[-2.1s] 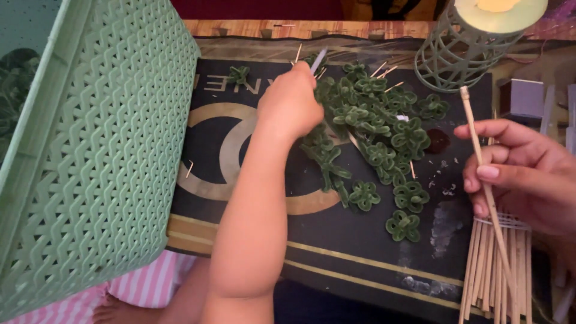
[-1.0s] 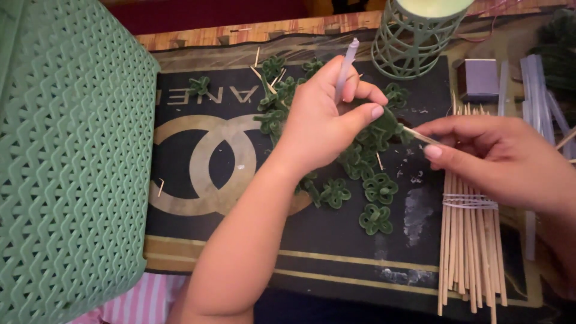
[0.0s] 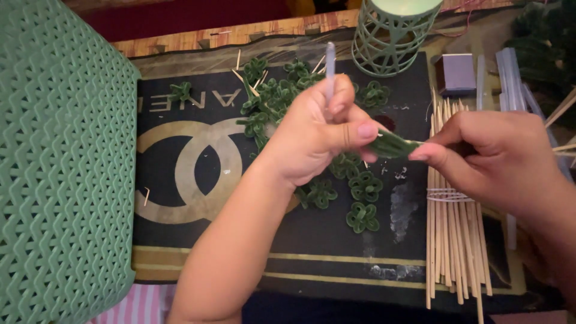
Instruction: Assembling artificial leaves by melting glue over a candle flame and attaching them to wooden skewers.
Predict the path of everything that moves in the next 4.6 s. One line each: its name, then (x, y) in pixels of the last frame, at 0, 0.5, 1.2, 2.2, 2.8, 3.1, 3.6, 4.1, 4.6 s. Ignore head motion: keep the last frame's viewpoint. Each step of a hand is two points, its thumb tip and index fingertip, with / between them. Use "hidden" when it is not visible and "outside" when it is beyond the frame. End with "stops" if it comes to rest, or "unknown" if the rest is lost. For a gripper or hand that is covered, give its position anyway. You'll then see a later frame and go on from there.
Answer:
wooden skewer: (464, 155) (463, 153) (477, 136) (502, 103) (492, 106) (489, 108) (486, 108) stops
short translucent glue stick: (330, 72) (320, 68) outside outside outside stops
green pipe-cleaner leaf: (387, 144) (383, 144) (399, 86) outside outside outside outside stops
left hand: (374, 130)/(337, 112) (364, 115)/(324, 104) outside outside outside outside outside stops
right hand: (414, 154)/(436, 156) (413, 156)/(435, 157) (446, 127)/(430, 112) (506, 57)/(497, 50) (494, 65)/(486, 52) (491, 67)/(481, 53) (488, 69)/(479, 55) (486, 69)/(477, 55) (484, 71)/(476, 54)

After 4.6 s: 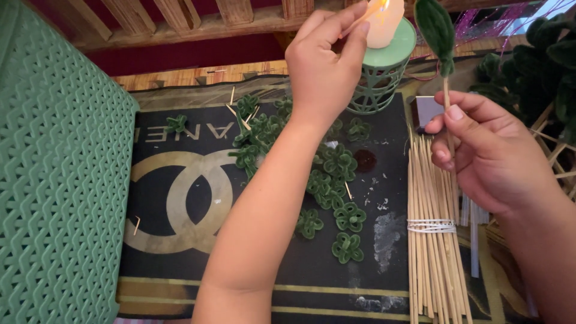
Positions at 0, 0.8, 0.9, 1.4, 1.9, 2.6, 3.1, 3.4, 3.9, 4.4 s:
wooden skewer: (450, 146) (449, 146) (452, 143) (466, 139) (465, 139) (468, 136) (480, 129) (475, 136) (451, 148) (437, 160)
short translucent glue stick: (361, 19) (360, 19) (360, 20) (444, 73) (455, 80) (457, 87) (427, 86) (359, 107) (261, 137) (249, 132)
green pipe-cleaner leaf: (436, 29) (434, 29) (438, 26) (466, 19) (461, 20) (467, 22) (496, 32) (497, 39) (439, 45) (402, 56)
left hand: (362, 25)/(364, 5) (360, 26)/(362, 5) (362, 24)/(365, 8) (439, 72)/(453, 68) (447, 91)/(454, 83) (445, 87)/(421, 97) (415, 77)/(398, 91) (294, 38)/outside (285, 173)/(255, 159) (245, 162)/(237, 156)
right hand: (447, 115)/(440, 100) (447, 114)/(440, 102) (449, 111)/(440, 100) (463, 106)/(465, 103) (461, 109)/(467, 104) (464, 110)/(472, 106) (479, 113)/(490, 108) (480, 117)/(489, 107) (447, 128)/(457, 121) (430, 139)/(439, 132)

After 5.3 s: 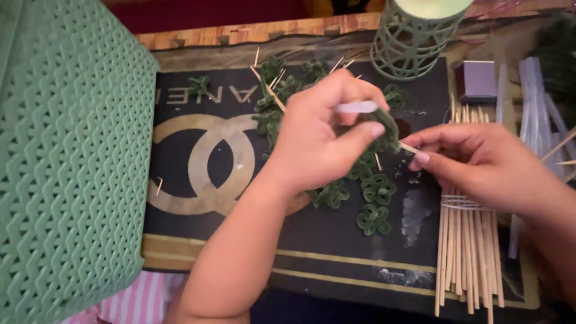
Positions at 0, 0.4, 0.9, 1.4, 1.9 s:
wooden skewer: (432, 158) (435, 161) (441, 159) (430, 171) (472, 133)
short translucent glue stick: (353, 107) (371, 104) (376, 101) (375, 81) hidden
green pipe-cleaner leaf: hidden hidden hidden (357, 162) (387, 97)
green pipe-cleaner leaf: (383, 128) (389, 129) (394, 132) (388, 146) (443, 86)
left hand: (378, 127)/(379, 111) (387, 128)/(364, 121) (390, 131)/(365, 123) (390, 135)/(356, 114) (325, 70)/(310, 60)
right hand: (417, 161)/(399, 145) (417, 160)/(405, 149) (407, 161)/(414, 151) (411, 176)/(427, 175) (442, 135)/(458, 115)

